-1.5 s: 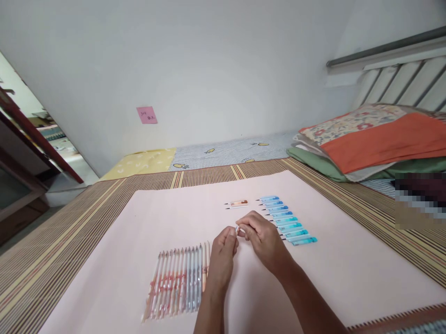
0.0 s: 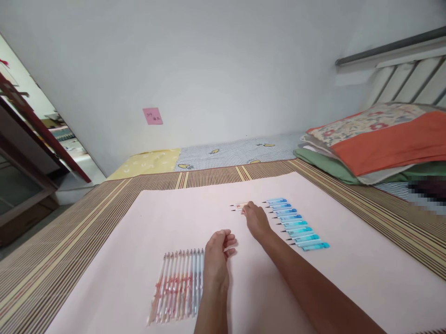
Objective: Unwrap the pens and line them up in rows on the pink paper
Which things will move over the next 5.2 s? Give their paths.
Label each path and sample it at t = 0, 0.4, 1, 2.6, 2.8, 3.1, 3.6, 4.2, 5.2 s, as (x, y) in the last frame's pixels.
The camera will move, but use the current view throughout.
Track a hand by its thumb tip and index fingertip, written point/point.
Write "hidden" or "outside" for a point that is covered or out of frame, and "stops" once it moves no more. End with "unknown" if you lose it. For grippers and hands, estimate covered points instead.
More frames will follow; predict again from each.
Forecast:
peach pen barrel with brown end: hidden hidden hidden (214, 299) (214, 299) (214, 299) (214, 299) (213, 285) (237, 273)
cream pen grip section: hidden hidden hidden (214, 261) (214, 261) (214, 261) (214, 261) (215, 258) (232, 248)
left hand: (225, 229)/(229, 232) (226, 229)/(230, 232) (227, 229)/(231, 232) outside outside outside outside (213, 306)/(216, 305) (250, 285)/(246, 296)

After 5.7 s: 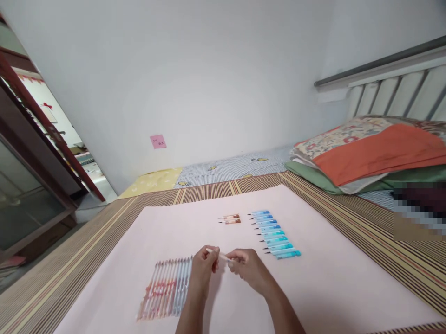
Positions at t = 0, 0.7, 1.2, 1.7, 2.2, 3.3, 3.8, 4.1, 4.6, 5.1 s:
peach pen barrel with brown end: (232, 262) (241, 237) (245, 236) (245, 239) (244, 238) (235, 245) (221, 257) (221, 256) (222, 259) (223, 259)
cream pen grip section: (215, 253) (224, 256) (230, 252) (230, 252) (227, 253) (215, 246) stops
white pen refill with dark tip: hidden hidden hidden hidden hidden (221, 239) (222, 239) (223, 238) (226, 237) (241, 231)
left hand: (219, 246)/(217, 252) (228, 254)/(229, 259) (228, 251)/(231, 265) (227, 249)/(228, 264) (219, 246)/(228, 266) (211, 245)/(215, 249) (209, 240)/(214, 252) (210, 240)/(215, 246) (209, 239)/(214, 248) (207, 239)/(213, 250)
right hand: (230, 260)/(227, 260) (232, 241)/(229, 245) (234, 241)/(230, 246) (234, 242)/(230, 246) (235, 242)/(231, 244) (231, 240)/(230, 249) (214, 256)/(213, 276) (225, 241)/(227, 246) (236, 224)/(238, 230) (253, 220)/(252, 228)

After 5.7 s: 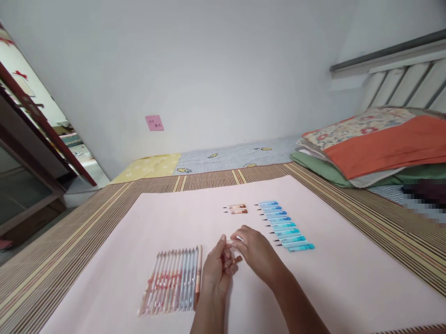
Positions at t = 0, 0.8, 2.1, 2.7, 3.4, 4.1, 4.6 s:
cream pen grip section: (229, 243) (237, 216) stops
white pen refill with dark tip: (240, 240) hidden (253, 214) (239, 222) (239, 219) stops
left hand: (225, 232)/(229, 247) (228, 239)/(230, 242) stops
right hand: (236, 241)/(232, 246) (245, 213)/(243, 213) (251, 197)/(245, 204) (247, 218)/(246, 220) (249, 219)/(249, 220) (247, 216)/(247, 217) (250, 217)/(251, 218)

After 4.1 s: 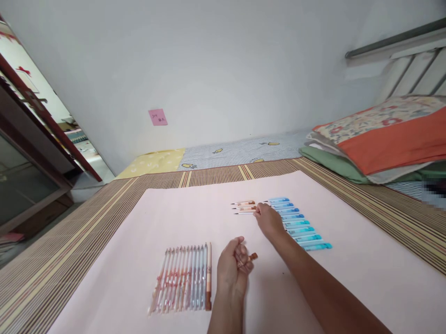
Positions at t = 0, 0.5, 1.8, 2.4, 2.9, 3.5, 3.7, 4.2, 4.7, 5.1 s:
peach pen barrel with brown end: (250, 258) (251, 258) (252, 258) (241, 247) (251, 217) (249, 215) stops
left hand: (240, 237)/(242, 239) (240, 237)/(243, 240) (242, 236)/(244, 239) (223, 230)/(233, 234) (227, 233)/(233, 235) (231, 235)/(237, 236) (232, 236)/(237, 236) stops
right hand: (256, 212)/(256, 213) (259, 214)/(260, 214) (257, 213)/(259, 214) (244, 248)/(239, 250) (253, 216)/(251, 219) (256, 212)/(254, 215) (256, 212)/(255, 216) (254, 212)/(252, 214) (261, 214)/(262, 212) (261, 213)/(262, 212)

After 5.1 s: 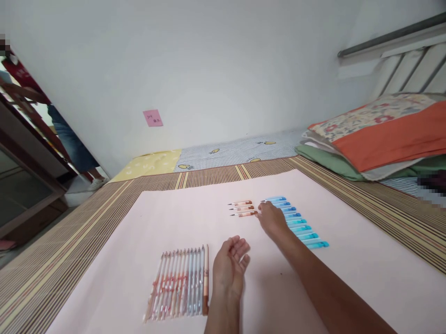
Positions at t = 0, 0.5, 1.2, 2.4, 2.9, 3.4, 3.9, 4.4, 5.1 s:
peach pen barrel with brown end: (206, 292) (206, 292) (206, 292) (206, 292) (206, 292) (206, 292) (212, 282) (218, 283) (246, 241)
cream pen grip with refill: (207, 257) (207, 257) (207, 257) (207, 257) (207, 257) (207, 257) (208, 256) (208, 256) (226, 237)
left hand: (233, 238)/(237, 239) (232, 238)/(238, 239) (229, 232)/(225, 251) (172, 243)/(166, 257) (191, 238)/(183, 254) (164, 239)/(156, 259) (160, 242)/(152, 261) (169, 239)/(161, 256) (199, 228)/(203, 229)
right hand: (258, 213)/(259, 212) (252, 213)/(252, 212) (242, 226)/(240, 226) outside outside/(153, 330) unknown

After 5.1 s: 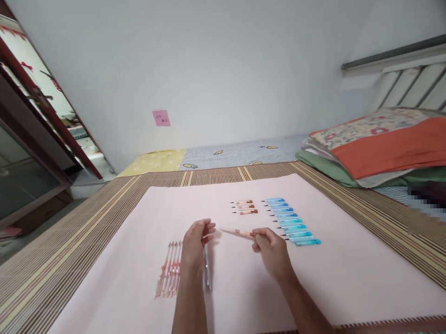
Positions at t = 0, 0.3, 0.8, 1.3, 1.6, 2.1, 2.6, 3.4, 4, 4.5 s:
peach pen barrel with brown end: (246, 235) (249, 233) (261, 228) (265, 228) (265, 228) (266, 230) (265, 231) (264, 233) (264, 233) (232, 244)
cream pen grip with refill: (228, 231) (229, 233) (235, 237) (244, 237) (238, 237) (238, 234) (236, 234) (235, 234) (229, 225) (230, 226)
left hand: (205, 219)/(208, 221) (230, 234)/(227, 227) (241, 239)/(240, 240) (245, 234)/(245, 246) (248, 236)/(243, 234) (245, 234)/(239, 232) (244, 232)/(238, 232) (231, 223)/(230, 239) (224, 221)/(224, 235) (225, 220)/(229, 233)
right hand: (254, 234)/(253, 234) (261, 229)/(257, 230) (248, 228)/(244, 235) (252, 229)/(247, 234) (252, 228)/(247, 231) (253, 228)/(248, 231) (253, 230)/(248, 229) (253, 229)/(249, 228) (258, 228)/(261, 233) (232, 242)/(225, 251)

